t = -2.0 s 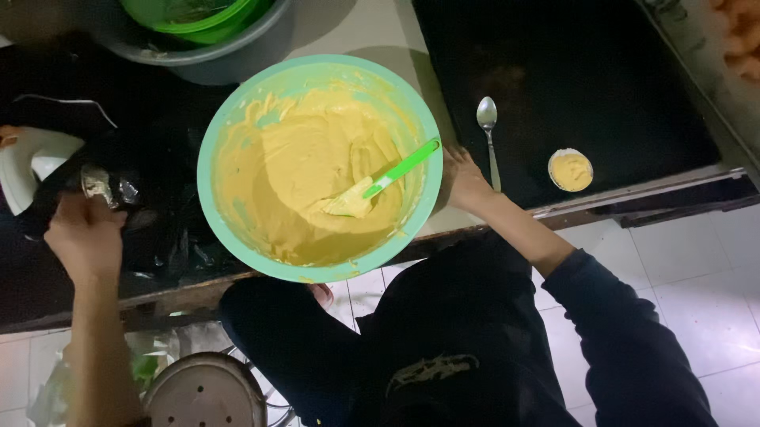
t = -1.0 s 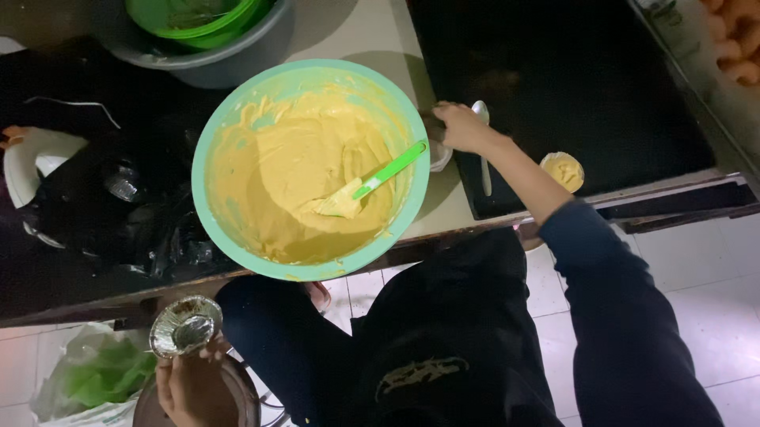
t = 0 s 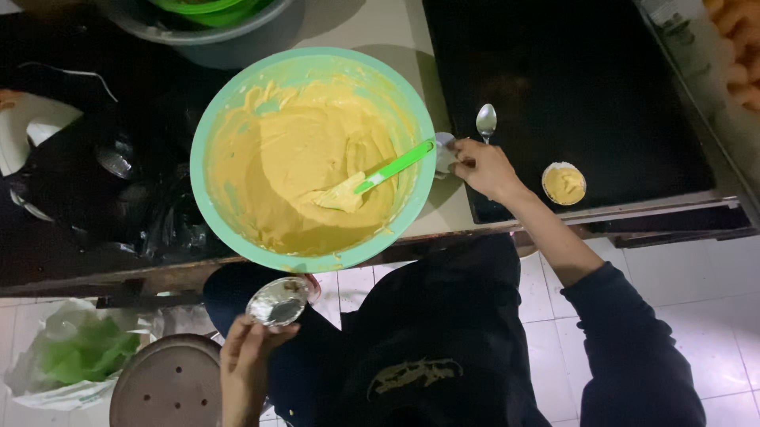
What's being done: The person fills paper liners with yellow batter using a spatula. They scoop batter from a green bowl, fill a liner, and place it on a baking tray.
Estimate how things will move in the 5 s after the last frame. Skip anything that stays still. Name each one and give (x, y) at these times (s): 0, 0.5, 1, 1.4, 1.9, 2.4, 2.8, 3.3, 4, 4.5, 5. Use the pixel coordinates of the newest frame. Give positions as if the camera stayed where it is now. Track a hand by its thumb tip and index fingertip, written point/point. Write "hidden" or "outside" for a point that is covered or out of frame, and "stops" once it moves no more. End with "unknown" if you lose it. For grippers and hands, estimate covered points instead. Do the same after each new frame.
green-handled spatula: (372, 181) (372, 181) (372, 181) (372, 181) (372, 181) (368, 183) (351, 207) (345, 167) (388, 154) (382, 165) (375, 199)
fluted metal cupcake mold: (278, 302) (332, 301) (420, 273) (429, 255) (430, 279) (288, 297) (215, 274) (235, 234) (330, 187) (303, 181) (242, 195)
white paper cupcake liner: (446, 152) (447, 151) (470, 148) (441, 239) (427, 273) (288, 296) (214, 272) (233, 229) (328, 181) (301, 177) (240, 193)
left hand: (261, 324)/(269, 318) (312, 318)/(319, 321) (389, 255)/(415, 265) (420, 244)/(422, 227) (415, 271)/(427, 250) (279, 298)/(275, 261) (212, 289)/(198, 257) (220, 249)/(214, 218) (320, 185)/(318, 167) (297, 194)/(296, 161) (195, 194)/(233, 175)
right hand: (452, 167)/(462, 170) (455, 160)/(458, 158) (484, 149)/(485, 152) (447, 261)/(445, 256) (420, 335)/(419, 285) (370, 174)/(380, 170) (351, 202)/(350, 204) (353, 163)/(352, 164) (401, 162)/(400, 148) (401, 165)/(384, 164) (372, 198)/(371, 199)

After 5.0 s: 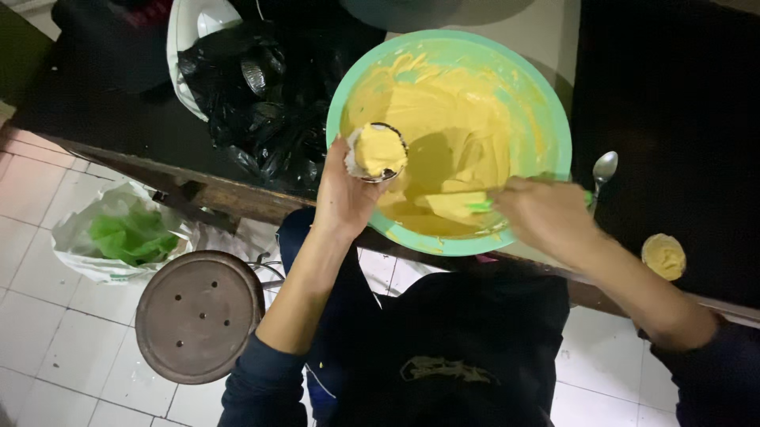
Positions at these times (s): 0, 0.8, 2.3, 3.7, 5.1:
green-handled spatula: (489, 204) (519, 174) (491, 181) stops
fluted metal cupcake mold: (378, 154) (425, 173) (430, 177) (724, 265) (714, 270)
white paper cupcake liner: (376, 152) (425, 171) (430, 175) (725, 263) (714, 269)
left hand: (344, 138)/(373, 132) (399, 157)/(420, 145) (399, 172)/(425, 155) (470, 246)/(497, 225) (542, 292)/(552, 268)
right hand: (501, 204)/(495, 204) (535, 192)/(532, 168) (498, 200)/(464, 183) (699, 274)/(749, 238) (612, 230)/(614, 222)

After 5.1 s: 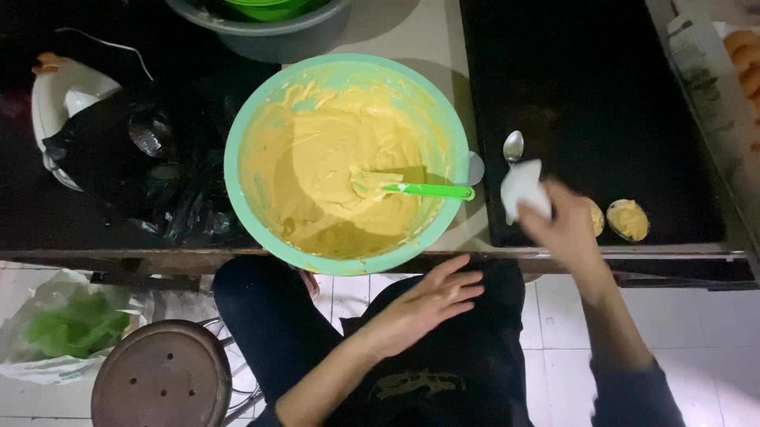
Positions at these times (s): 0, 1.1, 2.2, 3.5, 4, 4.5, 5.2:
green-handled spatula: (407, 187) (407, 187) (407, 187) (407, 187) (405, 182) (369, 197) (402, 150)
fluted metal cupcake mold: (148, 133) (148, 133) hidden (379, 266) (336, 272) (249, 280) (318, 208)
white paper cupcake liner: (524, 191) (415, 302) (498, 290) (380, 275) (330, 274) (240, 281) (307, 210)
left hand: (455, 288)/(470, 259) (412, 291)/(420, 299) (150, 130)/(145, 133) (373, 271)/(367, 239) (317, 268)/(319, 245) (237, 287)/(232, 261) (294, 217)/(290, 196)
right hand: (522, 207)/(524, 198) (487, 189)/(482, 181) (511, 276)/(501, 274) (384, 259)/(376, 247) (396, 188)/(406, 178) (372, 194)/(378, 203) (416, 153)/(411, 165)

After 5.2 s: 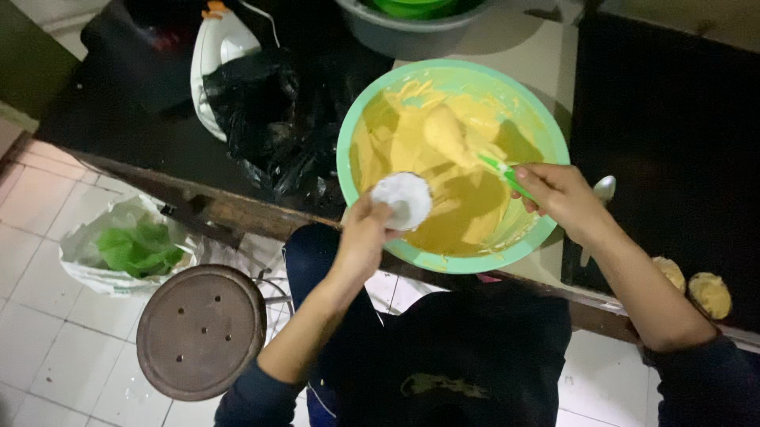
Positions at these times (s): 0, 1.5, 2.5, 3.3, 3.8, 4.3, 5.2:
green-handled spatula: (499, 167) (459, 224) (489, 208) (492, 194) (471, 227) (479, 209) (533, 216)
fluted metal cupcake mold: (400, 202) (357, 176) (421, 191) (398, 202) (343, 189) (406, 205) (444, 237)
white paper cupcake liner: (400, 200) (357, 175) (421, 190) (398, 200) (343, 188) (406, 204) (444, 236)
left hand: (389, 204)/(385, 184) (323, 167)/(354, 159) (391, 184)/(418, 176) (363, 193)/(394, 186) (308, 185)/(339, 170) (374, 194)/(406, 188) (418, 213)/(443, 210)
right hand: (523, 172)/(510, 183) (473, 228)/(472, 229) (525, 218)/(509, 203) (504, 196)/(508, 196) (486, 221)/(484, 228) (516, 223)/(498, 207) (480, 219)/(437, 198)

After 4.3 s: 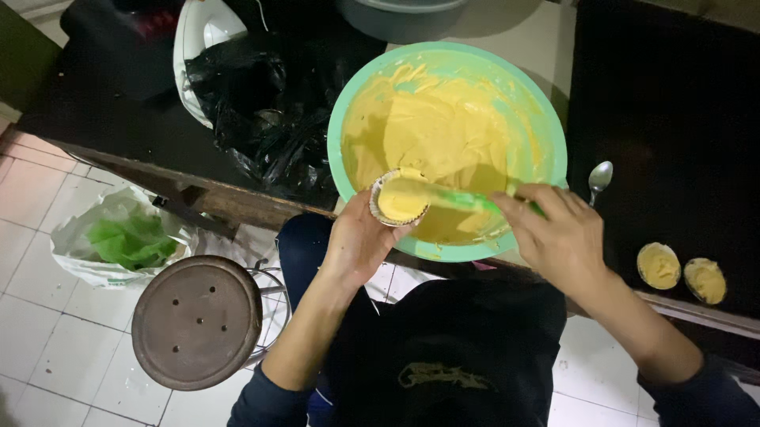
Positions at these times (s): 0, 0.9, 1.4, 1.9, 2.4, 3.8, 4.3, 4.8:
green-handled spatula: (475, 200) (525, 207) stops
fluted metal cupcake mold: (400, 197) (438, 230) (458, 229) (664, 239) (757, 286) (742, 286) stops
white paper cupcake liner: (400, 196) (438, 229) (458, 228) (664, 238) (758, 282) (742, 285) stops
white paper cupcake liner: hidden hidden hidden hidden hidden (585, 198) (580, 189) (575, 180)
left hand: (368, 185)/(401, 179) (413, 205)/(438, 202) (419, 202)/(455, 202) (474, 241)/(519, 244) (350, 257)/(394, 254) (260, 166)/(274, 143) (254, 96)/(256, 78) (275, 116)/(258, 108)
right hand: (513, 215)/(495, 198) (476, 211)/(432, 189) (479, 261)/(480, 195) (636, 262)/(653, 202) (727, 279)/outside (602, 198)/(606, 200) (558, 206)/(553, 200) (584, 182)/(580, 177)

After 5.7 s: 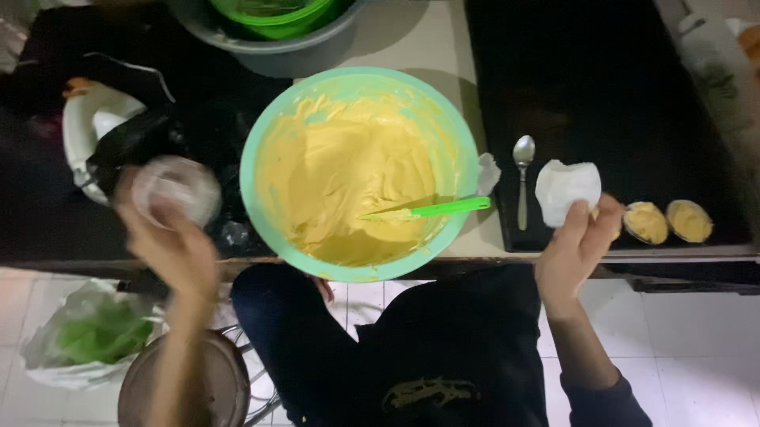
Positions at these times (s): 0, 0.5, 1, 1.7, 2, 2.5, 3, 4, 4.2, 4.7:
green-handled spatula: (424, 211) (424, 211) (424, 211) (424, 211) (424, 211) (387, 194) (371, 223) (408, 195) (420, 192) (407, 229)
fluted metal cupcake mold: (176, 195) (385, 274) (377, 283) (378, 284) (350, 290) (267, 307) (260, 277) (348, 197) (340, 197) (299, 209)
white paper cupcake liner: (568, 192) (428, 255) (385, 271) (375, 283) (351, 289) (267, 307) (259, 275) (347, 195) (339, 195) (298, 208)
left hand: (155, 197)/(129, 171) (385, 262)/(380, 247) (376, 266)/(387, 263) (362, 288)/(372, 265) (332, 296)/(339, 266) (259, 314)/(260, 290) (250, 289)/(243, 260) (343, 208)/(338, 177) (332, 207)/(327, 176) (265, 197)/(292, 183)
right hand: (581, 206)/(587, 202) (440, 281)/(447, 291) (386, 315)/(370, 299) (377, 348)/(360, 308) (366, 304)/(355, 273) (403, 189)/(405, 196) (379, 215)/(397, 240) (446, 198)/(425, 191) (470, 198)/(443, 188) (411, 223)/(426, 229)

